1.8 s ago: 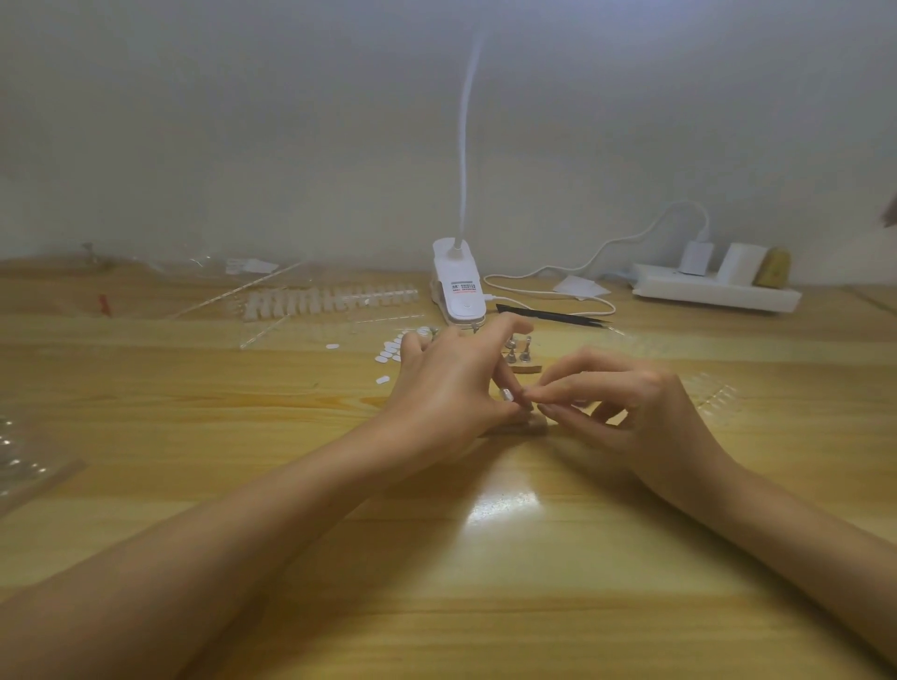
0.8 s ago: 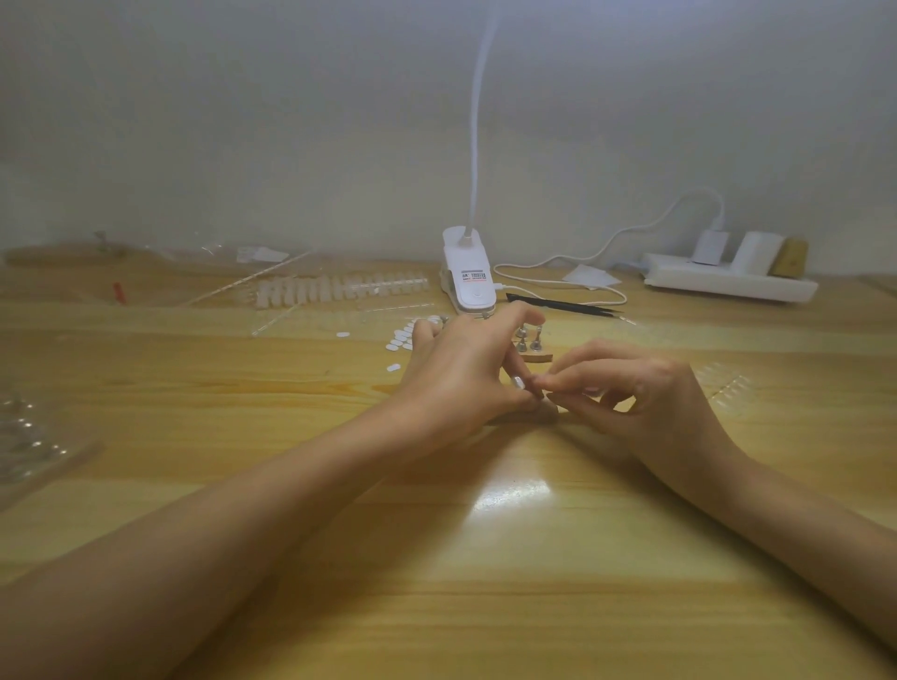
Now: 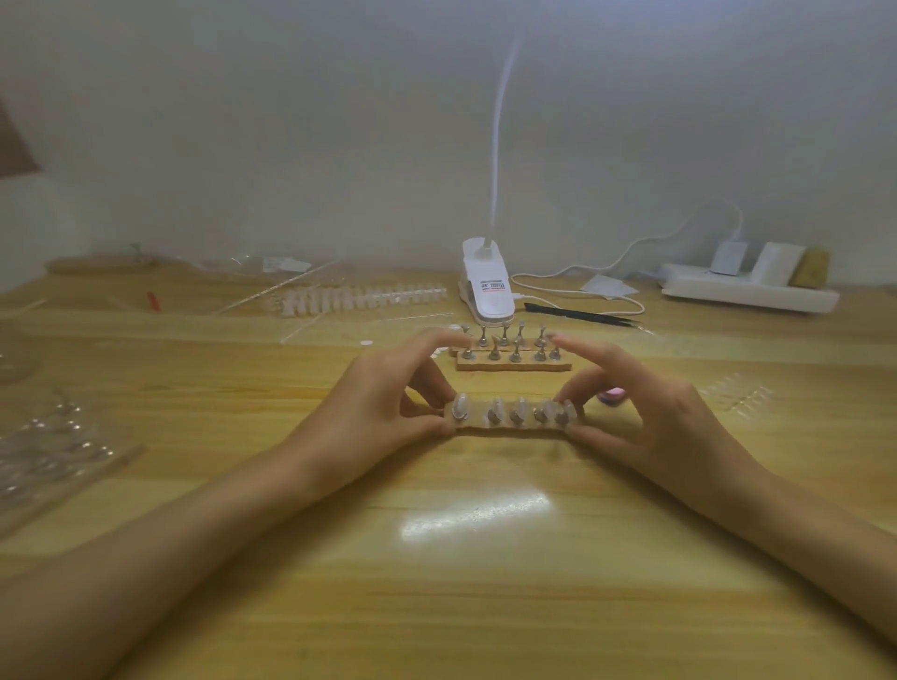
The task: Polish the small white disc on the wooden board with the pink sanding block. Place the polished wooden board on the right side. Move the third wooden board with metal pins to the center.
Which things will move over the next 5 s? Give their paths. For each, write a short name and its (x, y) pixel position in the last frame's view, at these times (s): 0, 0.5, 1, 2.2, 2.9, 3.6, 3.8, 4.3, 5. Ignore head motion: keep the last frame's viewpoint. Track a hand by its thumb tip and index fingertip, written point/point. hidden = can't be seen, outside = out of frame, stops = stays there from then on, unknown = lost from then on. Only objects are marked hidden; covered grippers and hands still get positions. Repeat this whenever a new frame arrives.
wooden board with metal pins: (510, 418) (516, 411) (534, 396) outside outside outside outside hidden hidden
wooden board with metal pins: (513, 363) (513, 363) (513, 363) (513, 363) (513, 363) (513, 363) (513, 363) (513, 363) (536, 414)
left hand: (455, 425)/(478, 341) (462, 421)/(479, 341) (469, 407)/(465, 312) (765, 438)/(837, 410) (737, 436)/(811, 403) (736, 416)/(815, 391) (737, 403)/(853, 384) (479, 368)/(467, 265) (488, 420)/(508, 312)
right hand: (568, 427)/(552, 331) (568, 428)/(563, 322) (588, 420)/(572, 318) outside outside outside (867, 333)/(877, 263) (618, 403)/(608, 311) (745, 397)/(714, 350)

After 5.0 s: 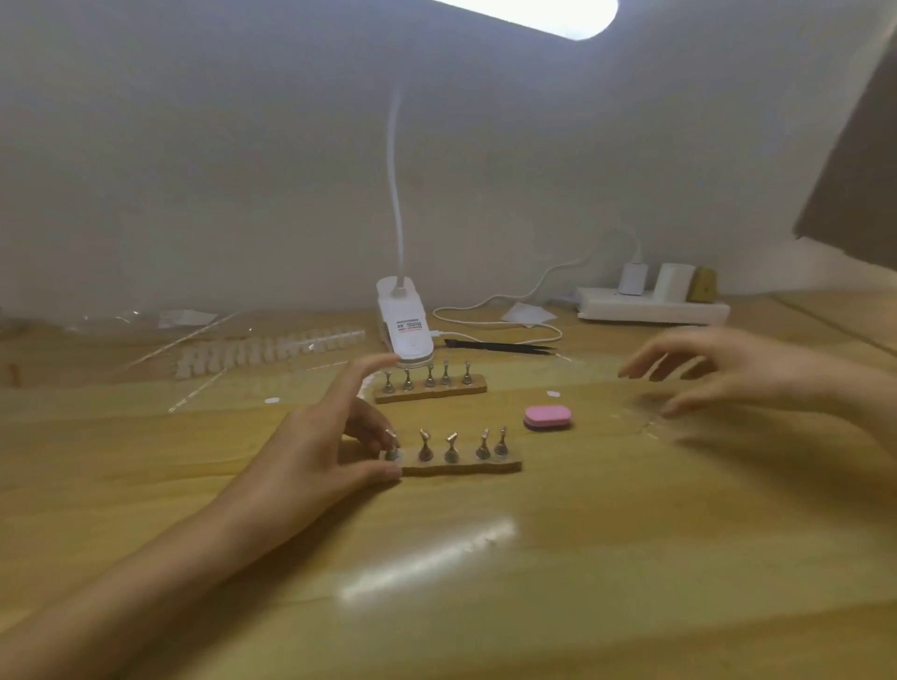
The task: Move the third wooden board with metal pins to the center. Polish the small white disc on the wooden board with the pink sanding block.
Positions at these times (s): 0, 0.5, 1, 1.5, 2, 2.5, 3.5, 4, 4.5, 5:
wooden board with metal pins: (451, 463) (463, 511) stops
pink and purple sanding block: (548, 416) (548, 416) (548, 416) (548, 416) (548, 416) (548, 416) (507, 432) (482, 391) (443, 441) (441, 444)
clear strip of nail tips: (650, 418) (650, 404) (461, 384) (444, 369) (454, 362) (442, 431) (442, 431) (442, 431) hidden hidden
single clear nail tip: hidden hidden hidden hidden (374, 355) (378, 390) hidden hidden (435, 408) (436, 423)
left hand: (403, 474)/(410, 359) (415, 442)/(409, 356) (423, 385)/(420, 375) (402, 355)/(383, 361) (380, 352)/(376, 361) (381, 387)/(382, 393) (387, 445)/(378, 462) (417, 428)/(408, 438) (433, 410)/(431, 416) (439, 425)/(427, 426)
right hand: (653, 419)/(620, 375) (637, 429)/(630, 394) (427, 418)/(427, 338) (444, 370)/(434, 340) (457, 362)/(445, 340) (500, 366)/(487, 355) (513, 432)/(505, 432) (480, 392)/(479, 389) (444, 442)/(431, 410) (441, 441)/(446, 424)

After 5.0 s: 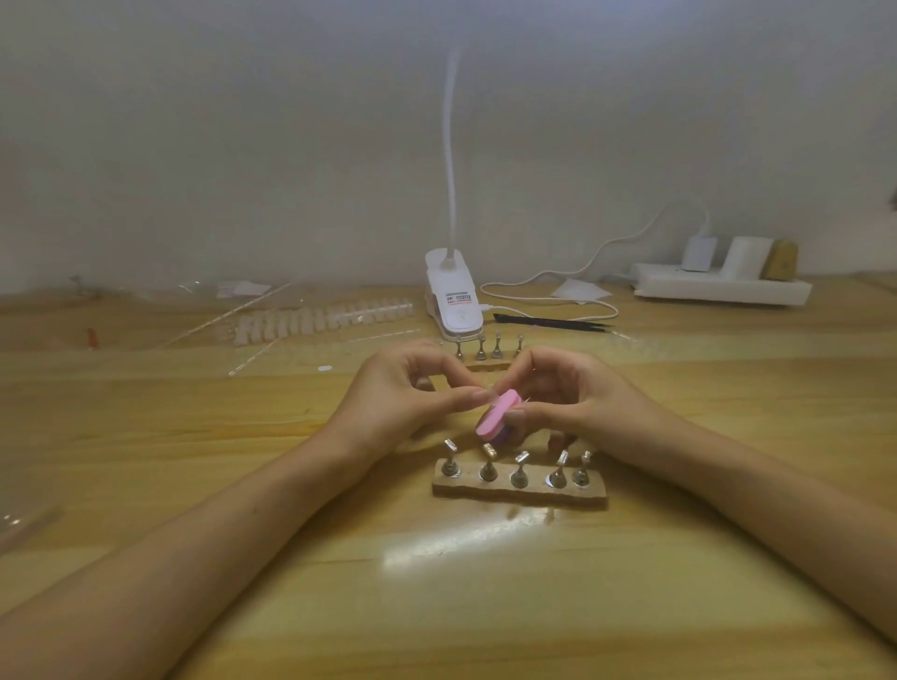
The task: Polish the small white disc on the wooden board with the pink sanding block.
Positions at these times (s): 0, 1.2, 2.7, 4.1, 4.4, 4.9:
pink and purple sanding block: (498, 415) (511, 384) (495, 415) (494, 412) (512, 376) (504, 400)
right hand: (498, 412)/(501, 396) (517, 388)/(525, 370) (509, 398)/(507, 379) (506, 391)/(507, 382) (519, 369)/(515, 363) (508, 381)/(506, 375)

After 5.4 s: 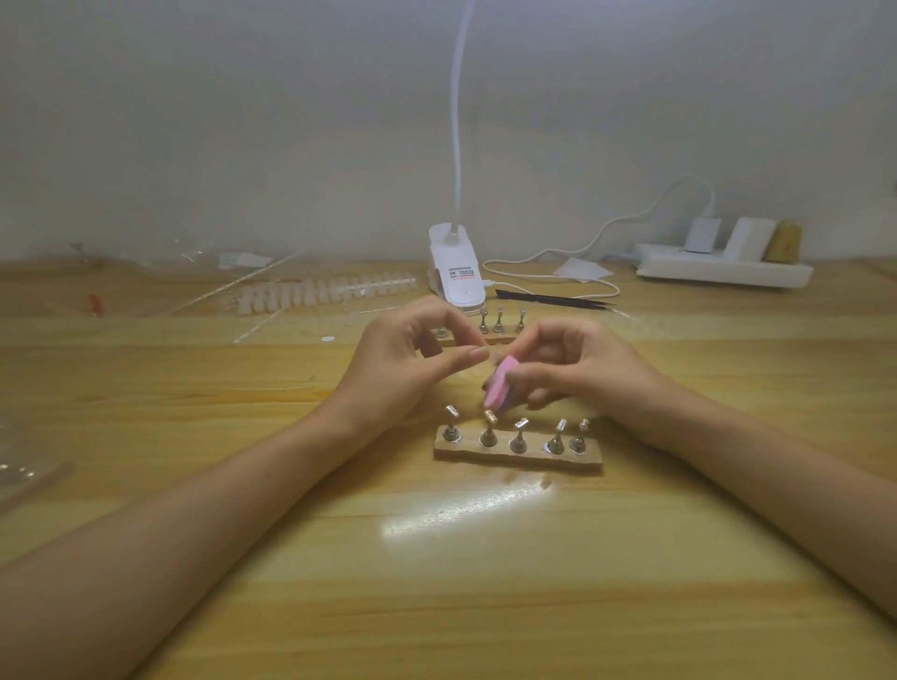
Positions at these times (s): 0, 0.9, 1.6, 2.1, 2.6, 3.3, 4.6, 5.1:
pink and purple sanding block: (500, 383) (510, 371) (520, 353) (509, 371) (514, 361) (503, 367) (505, 373) (513, 354)
left hand: (490, 357)/(483, 354) (492, 362)/(487, 361) (493, 355)/(488, 355) (495, 354)/(489, 353) (503, 369)/(500, 365) (493, 353)/(489, 351) (489, 353)/(486, 350) (494, 359)/(488, 357)
right hand: (509, 353)/(508, 353) (515, 351)/(506, 349) (523, 339)/(515, 338) (514, 350)/(507, 348) (518, 343)/(515, 342) (511, 353)/(513, 348) (516, 356)/(518, 347) (523, 341)/(522, 335)

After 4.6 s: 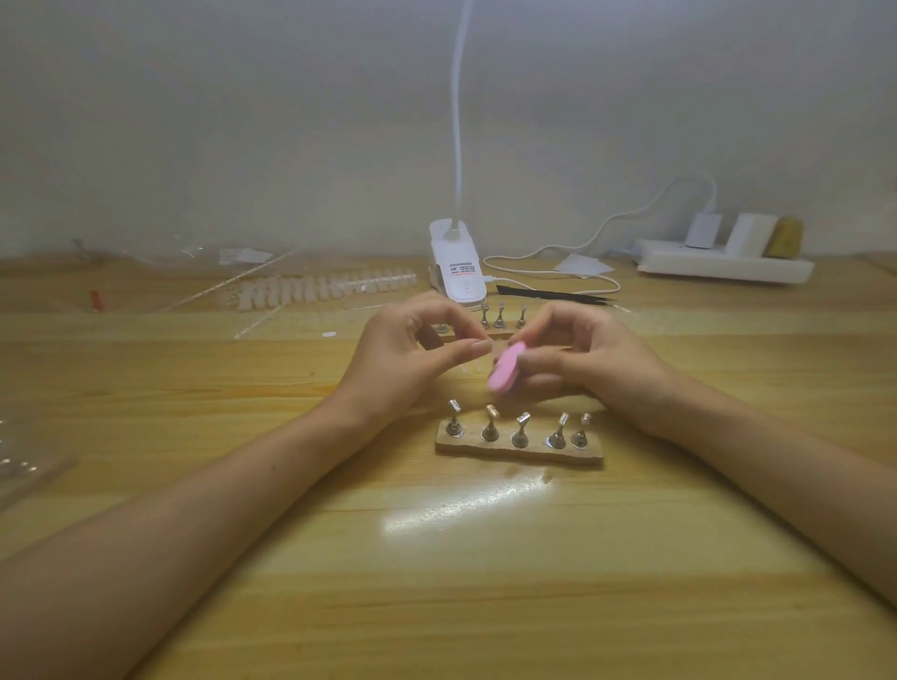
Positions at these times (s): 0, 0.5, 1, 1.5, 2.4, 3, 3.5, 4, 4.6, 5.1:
pink and purple sanding block: (506, 367) (514, 348) (506, 363) (514, 349) (510, 356) (506, 376) (510, 371) (510, 348) (503, 356) (503, 387)
single clear nail tip: (495, 342) (497, 350) (496, 349) (501, 355) (499, 350) (494, 351) (503, 362) (497, 344) (497, 350) (490, 340)
left hand: (490, 348)/(487, 345) (495, 353)/(490, 352) (494, 352)/(491, 351) (497, 356)/(494, 355) (498, 356)/(496, 353) (497, 354)/(492, 353) (504, 369)/(503, 366) (497, 349)/(489, 347) (495, 352)/(491, 351) (490, 344)/(485, 347)

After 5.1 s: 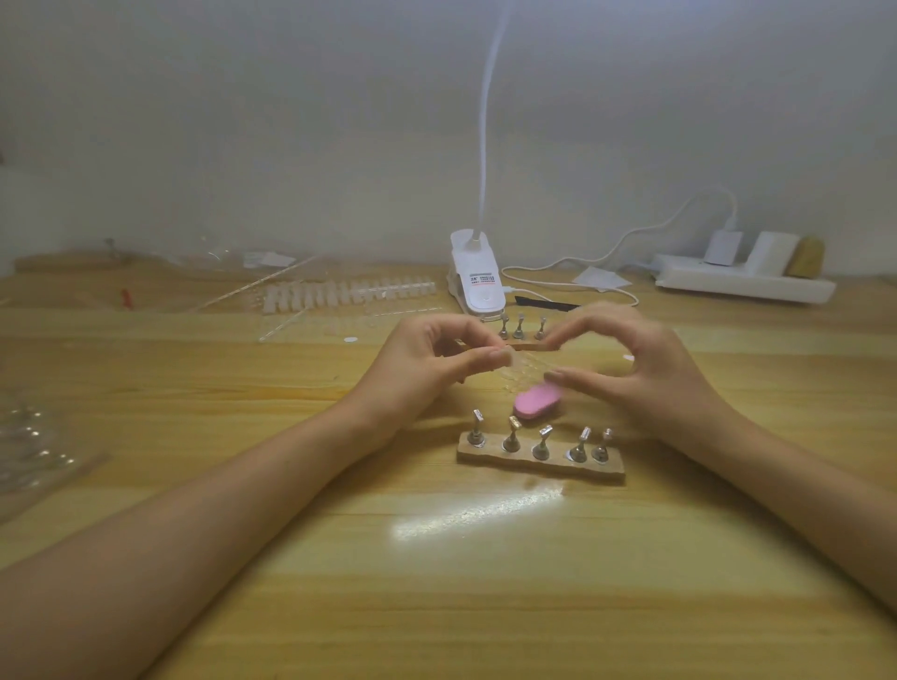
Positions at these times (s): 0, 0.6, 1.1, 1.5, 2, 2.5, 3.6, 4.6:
clear strip of nail tips: (527, 373) (527, 373) (527, 373) (527, 373) (527, 373) (527, 373) (527, 373) (545, 368)
single clear nail tip: (513, 352) (516, 335) (480, 413) (474, 416) (478, 424) stops
left hand: (513, 355)/(508, 359) (515, 283)/(527, 338) (483, 438)/(489, 359) (479, 434)/(486, 361) (485, 434)/(488, 364) (487, 435)/(487, 372) (447, 387)/(472, 380) (512, 364)/(505, 358)
right hand: (544, 375)/(543, 350) (529, 346)/(528, 319) (480, 427)/(474, 408) (468, 426)/(470, 410) (484, 409)/(473, 396) (491, 412)/(477, 423) (538, 399)/(528, 360) (545, 395)/(542, 342)

